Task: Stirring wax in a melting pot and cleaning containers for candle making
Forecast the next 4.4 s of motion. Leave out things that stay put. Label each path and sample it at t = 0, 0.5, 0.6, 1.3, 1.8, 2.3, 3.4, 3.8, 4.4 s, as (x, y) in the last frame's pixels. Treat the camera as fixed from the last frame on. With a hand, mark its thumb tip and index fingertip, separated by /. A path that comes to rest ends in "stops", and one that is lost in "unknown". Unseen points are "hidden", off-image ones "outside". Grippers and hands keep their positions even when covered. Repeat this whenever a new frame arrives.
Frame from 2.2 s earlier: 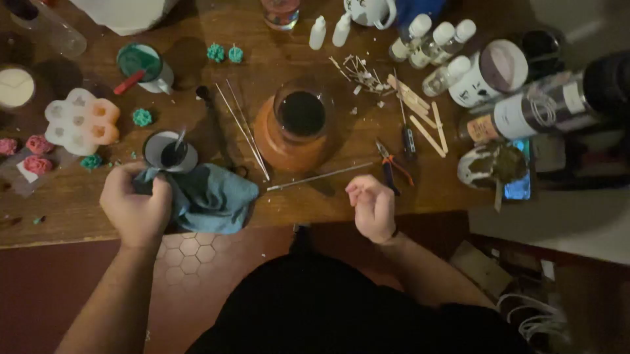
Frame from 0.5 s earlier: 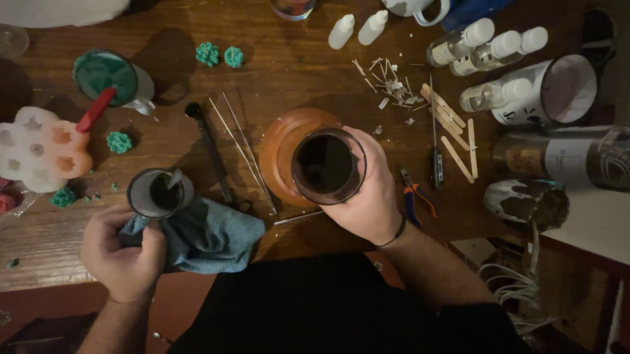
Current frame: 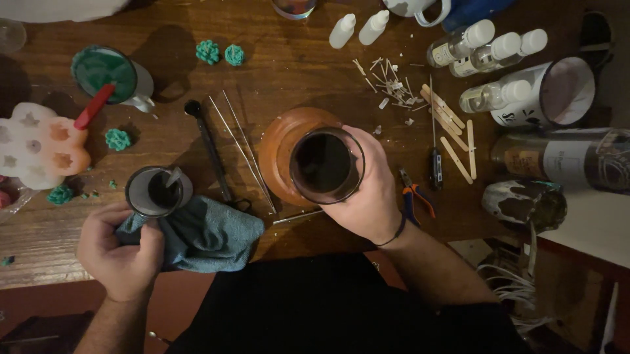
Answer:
white enamel mug of dark wax: (159, 192) (154, 192) (156, 200) (215, 257) (205, 260) (201, 264) (183, 211) (158, 215) (159, 218)
blue cloth: (211, 235) (213, 234) (213, 236) (162, 256) (149, 255) (142, 268) (217, 251) (213, 242) (213, 243)
metal spoon: (170, 179) (167, 178) (168, 186) (236, 252) (225, 265) (252, 249) (369, 183) (367, 170) (349, 183)
left hand: (147, 222)/(132, 215) (144, 222)/(130, 222) (145, 230)/(131, 231) (198, 289)/(189, 276) (194, 292)/(181, 283) (191, 300)/(180, 287) (171, 254)/(159, 248) (143, 248)/(132, 241) (145, 248)/(133, 245)
right hand: (306, 185)/(347, 131) (350, 215)/(386, 156) (381, 219)/(394, 205) (243, 257)/(244, 238) (244, 262)/(238, 260) (274, 240)/(271, 236) (423, 181)/(417, 178) (413, 165)/(409, 166) (385, 181)/(385, 175)

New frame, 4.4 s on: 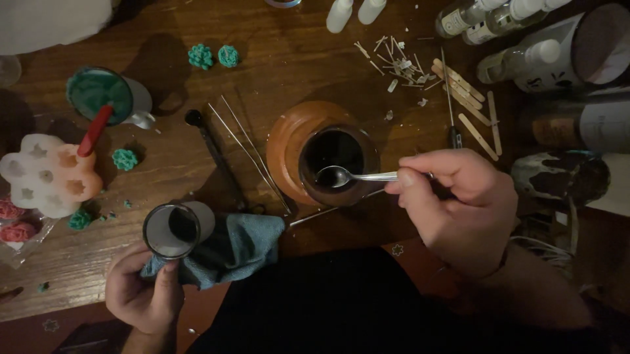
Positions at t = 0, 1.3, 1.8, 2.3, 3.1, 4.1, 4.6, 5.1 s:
white enamel mug of dark wax: (178, 229) (237, 222) (261, 222) (259, 225) (239, 197) (150, 218) (152, 220) (226, 216)
blue cloth: (234, 248) (238, 262) (201, 235) (199, 237) (236, 253) (225, 243) (224, 243) (242, 258)
metal spoon: (366, 177) (377, 179) (302, 222) (311, 212) (374, 164) (349, 169) (368, 189) (375, 186)
left hand: (168, 260)/(157, 258) (216, 268)/(208, 257) (247, 270)/(239, 255) (244, 279)/(235, 260) (226, 252)/(209, 241) (149, 258)/(130, 256) (150, 258)/(133, 257) (210, 263)/(201, 250)
right hand: (405, 170)/(405, 165) (441, 171)/(442, 171) (331, 228)/(327, 218) (339, 198)/(336, 196) (427, 150)/(425, 147) (376, 175)/(377, 162) (397, 217)/(394, 199) (423, 190)/(427, 176)

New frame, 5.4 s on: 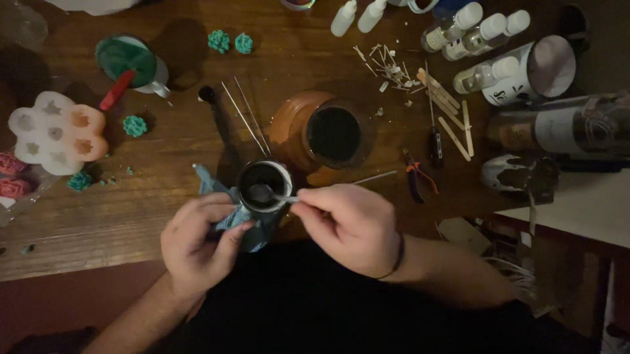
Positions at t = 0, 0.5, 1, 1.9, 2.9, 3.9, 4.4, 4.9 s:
white enamel mug of dark wax: (265, 186) (196, 202) (186, 201) stops
blue cloth: (234, 211) (244, 222) (235, 224) stops
metal spoon: (281, 198) (212, 200) (202, 196) stops
left hand: (246, 224)/(238, 214) (181, 239)/(175, 233) (175, 230)/(161, 226) stops
right hand: (296, 207)/(300, 195) (327, 187)/(393, 121) (316, 164)/(367, 108) (313, 164)/(362, 107) (313, 164)/(356, 103) (315, 174)/(360, 107) (314, 172)/(367, 106) (314, 166)/(361, 107)

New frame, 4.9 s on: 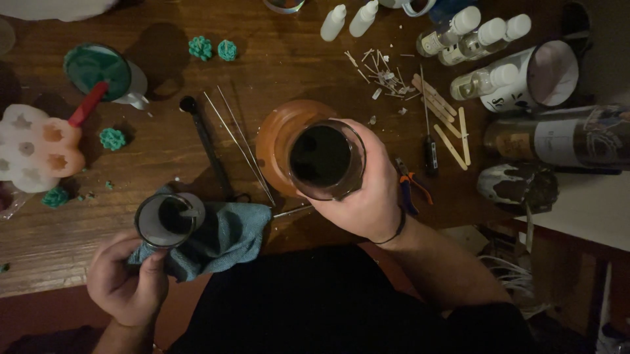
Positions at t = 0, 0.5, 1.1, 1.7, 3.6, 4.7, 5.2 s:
white enamel mug of dark wax: (169, 218) (170, 220) (170, 220) (173, 219) (176, 215) (171, 206) (158, 208)
blue cloth: (222, 237) (223, 238) (224, 237) (224, 240) (214, 241) (219, 243) (200, 240)
metal spoon: (188, 212) (188, 214) (188, 214) (198, 211) (202, 206) (188, 194) (171, 199)
glass jar of dark green wax: (325, 158) (324, 158) (326, 158) (327, 140) hidden hidden hidden
left hand: (154, 249)/(144, 245) (157, 251)/(145, 246) (156, 252)/(146, 247) (160, 253)/(153, 245) (162, 248)/(153, 243) (154, 237)/(149, 232) (145, 238)/(130, 223)
right hand: (298, 183)/(346, 123) (297, 179)/(345, 122) (298, 184)/(346, 121) (306, 171)/(364, 103) unknown

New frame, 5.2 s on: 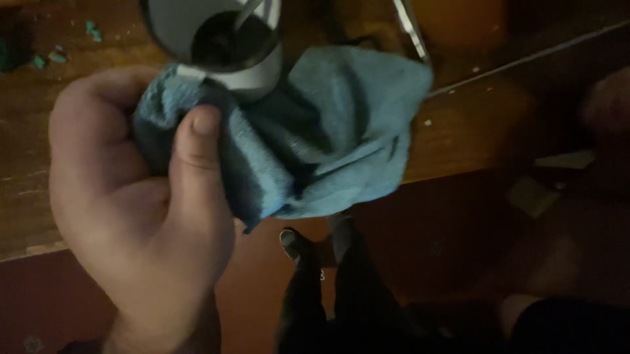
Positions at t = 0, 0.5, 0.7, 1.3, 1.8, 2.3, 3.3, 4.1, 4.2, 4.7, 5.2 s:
white enamel mug of dark wax: (219, 39) (216, 64) (210, 48) (233, 37) (241, 38) hidden hidden hidden hidden outside outside
blue cloth: (310, 133) (290, 152) (314, 178) (342, 159) (348, 153) hidden outside outside outside outside outside
metal spoon: (247, 12) (254, 13) (258, 13) outside (288, 9) hidden hidden hidden hidden hidden hidden
left hand: (196, 113)/(159, 90) (207, 132)/(169, 99) (217, 137)/(155, 108) (244, 121)/(173, 86) (230, 107)/(198, 92) unknown

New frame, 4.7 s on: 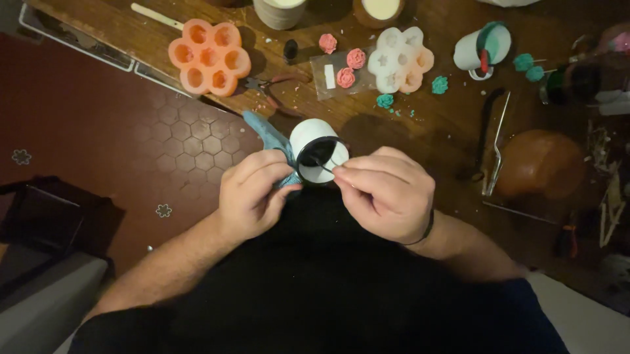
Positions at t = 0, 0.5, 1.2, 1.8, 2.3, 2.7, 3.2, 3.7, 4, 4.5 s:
white enamel mug of dark wax: (318, 151) (324, 141) (323, 150) (321, 164) (325, 168) (330, 167) (338, 163) (334, 163) (331, 164) (315, 165)
blue cloth: (274, 141) (278, 133) (276, 140) (279, 156) (288, 162) (296, 159) (303, 155) (299, 155) (293, 156) (273, 159)
metal spoon: (327, 166) (344, 153) (350, 154) (334, 181) (345, 181) (363, 172) (372, 164) (364, 166) (343, 184) (315, 177)
left hand: (301, 184)/(295, 172) (310, 176)/(305, 165) (307, 183)/(302, 172) (307, 196)/(303, 185) (308, 200)/(304, 189) (316, 199)/(309, 187) (323, 195)/(316, 184) (321, 193)/(315, 183) (317, 193)/(312, 183) (302, 197)/(294, 187)
right hand: (338, 174)/(334, 172) (357, 168)/(355, 164) (359, 170)/(356, 168) (341, 189)/(338, 188) (351, 192)/(350, 190) (367, 187)/(363, 186) (375, 181)/(372, 181) (369, 179)/(366, 180) (349, 187)/(345, 188) (326, 189)/(320, 189)

